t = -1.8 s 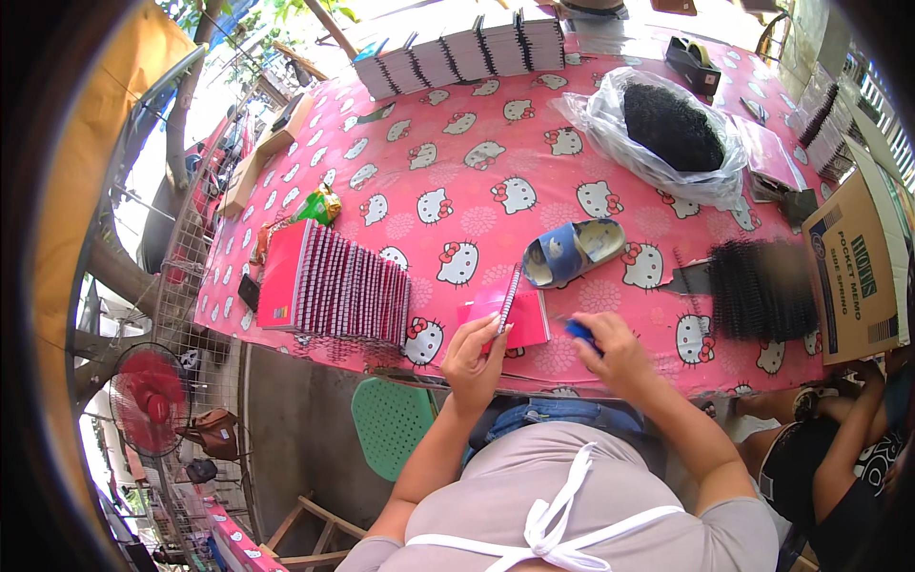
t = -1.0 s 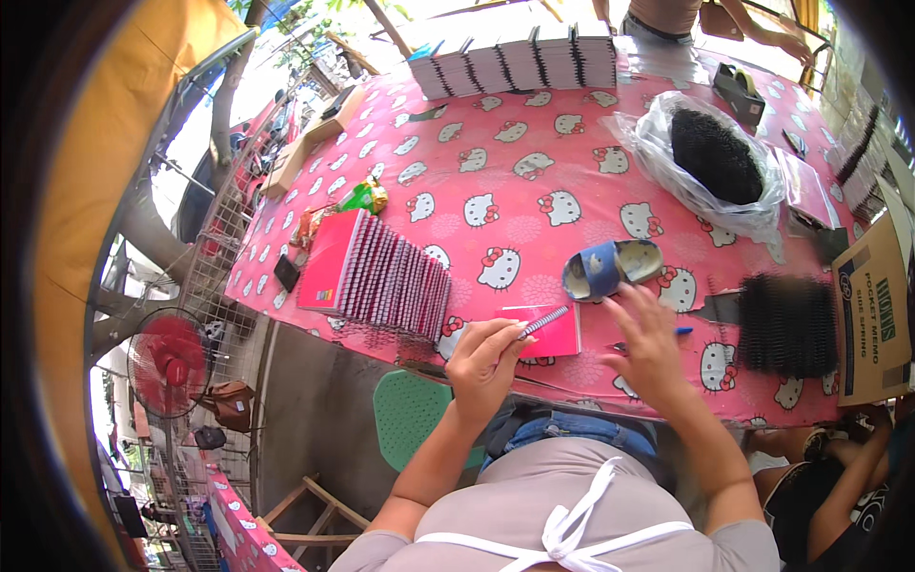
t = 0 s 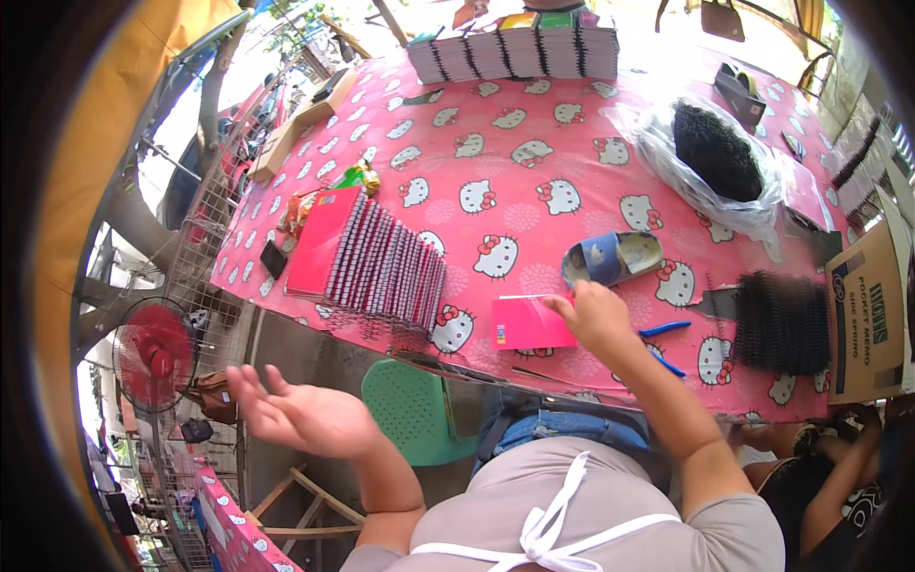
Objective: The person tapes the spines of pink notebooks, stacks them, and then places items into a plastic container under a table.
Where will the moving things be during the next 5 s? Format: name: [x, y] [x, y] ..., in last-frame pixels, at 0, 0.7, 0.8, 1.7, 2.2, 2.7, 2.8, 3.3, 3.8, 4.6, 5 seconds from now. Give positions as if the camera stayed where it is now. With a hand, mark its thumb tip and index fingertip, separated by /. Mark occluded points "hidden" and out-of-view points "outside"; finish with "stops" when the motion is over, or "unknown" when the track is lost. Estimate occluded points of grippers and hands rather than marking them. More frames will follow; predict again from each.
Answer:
pink notebook: [532, 323] [542, 317] [553, 317] [555, 319] [546, 315] [555, 313] [554, 314] [554, 325] [552, 322] [544, 321] [542, 314]
blue slide sandal: [612, 259] [612, 259] [612, 259] [612, 259] [612, 259] [612, 259] [612, 259] [599, 258] [573, 294] [529, 275] [583, 248]
black spiral coil: hidden hidden hidden hidden hidden hidden hidden [605, 334] hidden hidden [534, 298]
left hand: [286, 377]/[253, 369] [538, 324]/[525, 290] [545, 318]/[543, 305] [562, 325]/[554, 313] [554, 331]/[549, 317] [554, 327]/[550, 314] [553, 328]/[550, 315] [552, 331]/[541, 316] [538, 324]/[529, 297] [492, 307]/[490, 289] [489, 308]/[487, 292]
right hand: [543, 298]/[569, 290] [554, 322]/[562, 302] [619, 302]/[625, 284] [588, 324]/[586, 308] [566, 327]/[580, 315] [566, 322]/[573, 316] [567, 320]/[574, 317] [625, 281]/[626, 254] [594, 305]/[577, 274] [553, 298]/[530, 263] [623, 262]/[623, 244]

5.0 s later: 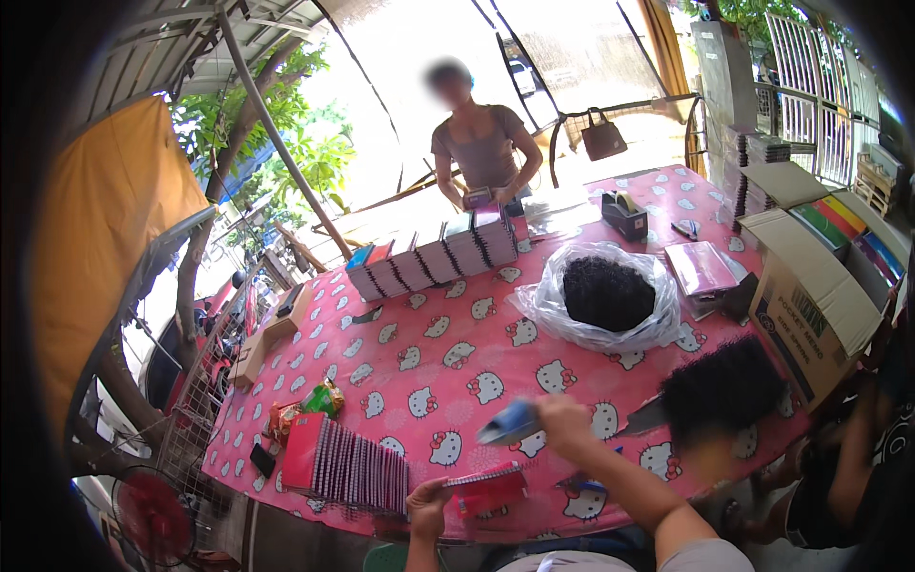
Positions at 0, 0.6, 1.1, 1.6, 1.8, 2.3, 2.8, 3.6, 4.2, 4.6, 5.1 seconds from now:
pink notebook: [483, 485] [500, 471] [496, 482] [459, 536] [457, 535] [445, 525] [297, 445] stops
pink notebook: hidden hidden hidden [436, 492] [436, 492] [436, 492] [464, 490] [490, 487] [489, 484] [487, 480] [477, 481]
blue slide sandal: [513, 423] [594, 422] stops
left hand: [448, 489]/[443, 478] [490, 477]/[485, 456] [483, 482]/[480, 466] [442, 509]/[459, 503] [450, 514]/[452, 513] [443, 513]/[430, 509] [272, 473]/[269, 460] unknown
right hand: [548, 423]/[543, 409] [510, 470]/[512, 462] [494, 492]/[495, 459] [456, 511]/[446, 503] [459, 507]/[459, 508] [453, 516]/[453, 503] [290, 469]/[300, 459] [514, 477]/[513, 454] [518, 477]/[515, 463] [677, 390]/[683, 389] [655, 400]/[654, 392]

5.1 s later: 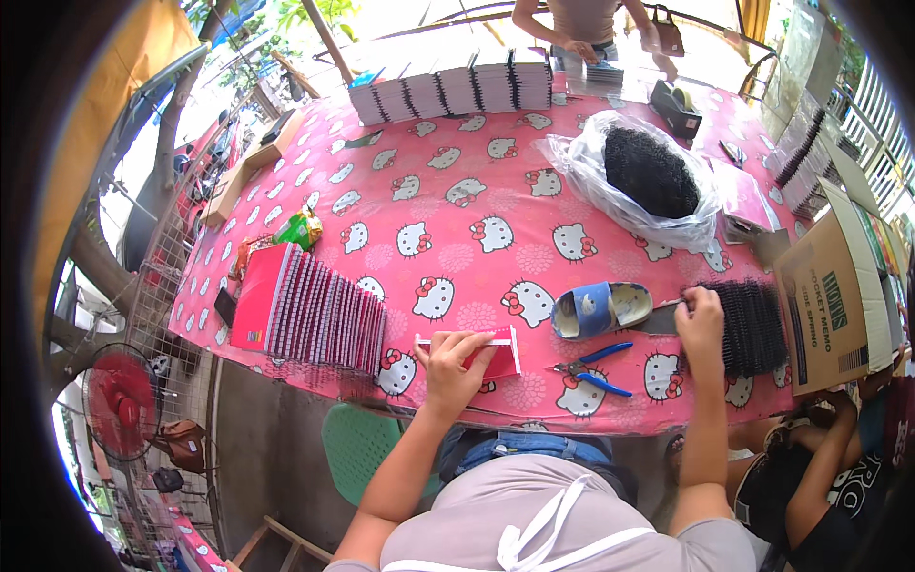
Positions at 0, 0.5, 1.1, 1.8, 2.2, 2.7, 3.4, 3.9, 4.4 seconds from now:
blue-handled pliers: [592, 369] [592, 369] [592, 369] [592, 369] [592, 369] [592, 369] [592, 369] [585, 375] [545, 379]
blue slide sandal: [602, 309] [602, 309] [602, 309] [602, 309] [597, 275] [540, 299] [583, 256] [608, 287] [608, 287]
black spiral coil: hidden [536, 333] hidden hidden [550, 353] [545, 351] [483, 340] [494, 338] [484, 333]
left hand: [495, 350]/[490, 341] [498, 353]/[489, 343] [493, 354]/[483, 327] [493, 354]/[486, 342] [500, 356]/[486, 337] [485, 351]/[472, 332] [444, 346]/[439, 327] [482, 375]/[483, 365] [479, 356]/[466, 349]
right hand: [677, 308]/[678, 299] [534, 344]/[530, 330] [502, 349]/[512, 330] [508, 337]/[521, 332] [613, 306]/[620, 279] [544, 330]/[528, 300] [610, 280]/[612, 260] [584, 384]/[594, 368] [550, 382]/[557, 352]

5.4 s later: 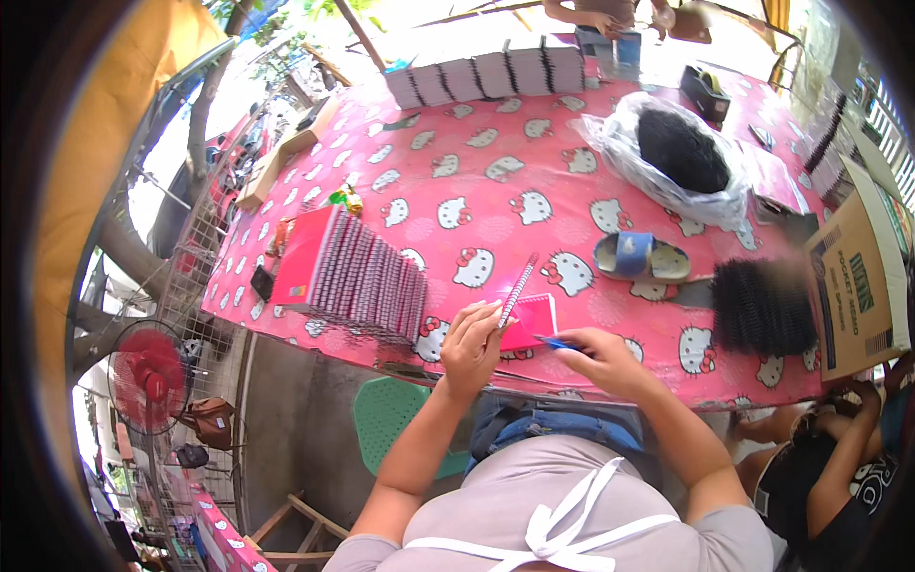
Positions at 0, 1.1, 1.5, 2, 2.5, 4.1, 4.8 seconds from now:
pink notebook: [515, 296] [305, 251] stops
pink notebook: [530, 322] [530, 322] [522, 317] [505, 314] [516, 318] stops
blue-handled pliers: [556, 343] [635, 334] stops
black spiral coil: hidden hidden hidden hidden hidden [560, 313] [578, 328]
left hand: [505, 320]/[499, 310] [242, 317]/[243, 304] [465, 312]/[440, 279] [504, 319]/[502, 297] [525, 322]/[523, 313] [530, 323]/[527, 308] [536, 329]/[526, 313]
right hand: [570, 351]/[567, 340] [393, 253]/[394, 217] [551, 314]/[555, 292] [532, 322]/[538, 307] [695, 298]/[715, 287] [553, 325]/[553, 305] [647, 283]/[656, 255]

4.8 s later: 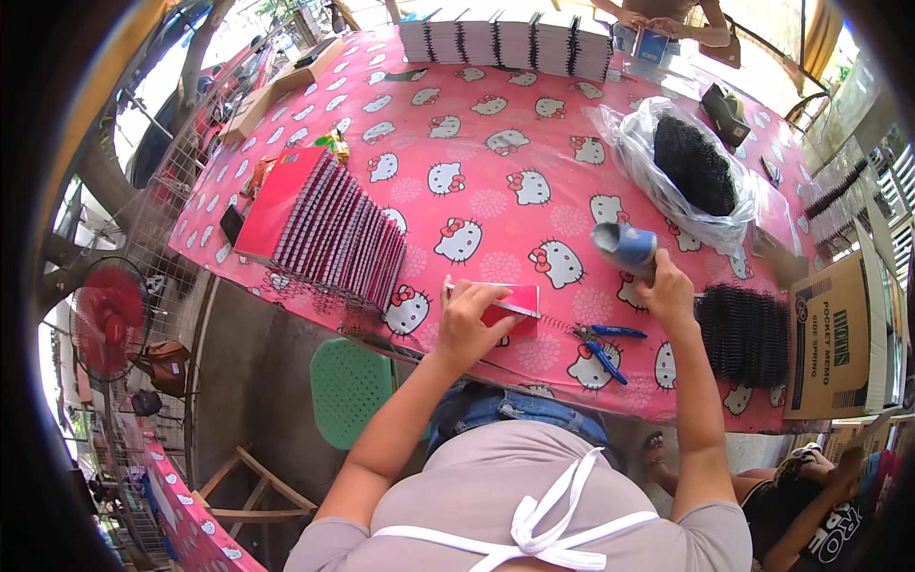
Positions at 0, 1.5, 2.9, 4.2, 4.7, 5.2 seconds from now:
pink notebook: [499, 307] [497, 308] [406, 317] hidden hidden hidden
blue slide sandal: [629, 249] [600, 255] [612, 273] hidden hidden hidden
black spiral coil: [556, 323] [504, 288] hidden hidden hidden hidden
left hand: [512, 317]/[505, 299] [466, 298]/[461, 283] [408, 306]/[396, 288] [253, 375]/[251, 365] outside outside
right hand: [631, 287]/[645, 260] [632, 276]/[636, 246] [472, 306]/[425, 272] unknown

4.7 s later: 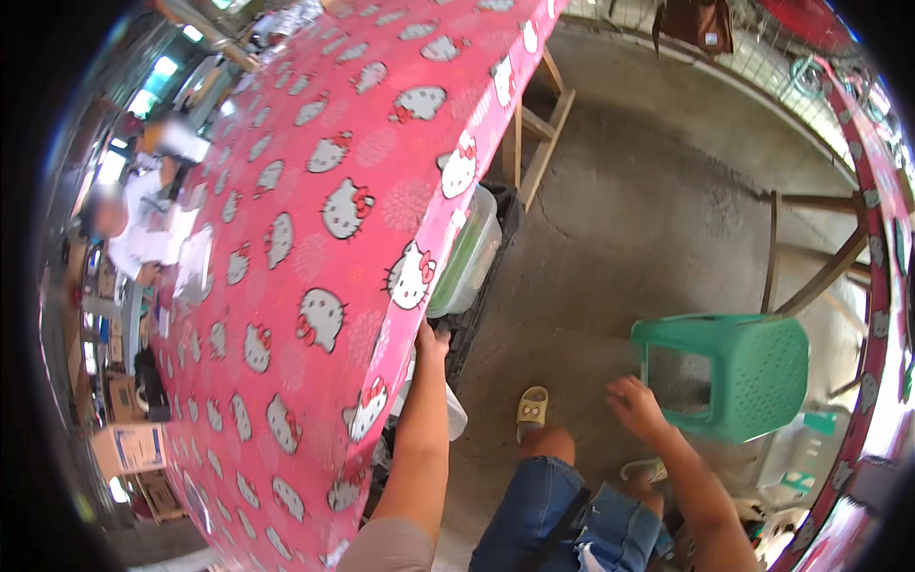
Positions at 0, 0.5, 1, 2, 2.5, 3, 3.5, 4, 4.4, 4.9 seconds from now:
clear plastic container lid: [460, 250] [459, 240] [469, 244] [469, 209] [479, 205] [460, 218] [478, 209] stops
green plastic bag: hidden hidden hidden [444, 274] [429, 267] [427, 293] [436, 281] stops
left hand: [416, 311]/[423, 319] [396, 299]/[400, 312] [395, 318]/[395, 318] [441, 264]/[427, 253] [402, 239]/[398, 239] [406, 260]/[410, 266] [399, 245]/[401, 244] [417, 237]/[414, 236] stops
right hand: [611, 399]/[611, 388] [500, 297]/[500, 296] [450, 294]/[445, 286] [427, 241]/[437, 226] [425, 241]/[437, 226] [418, 254]/[425, 245] stops

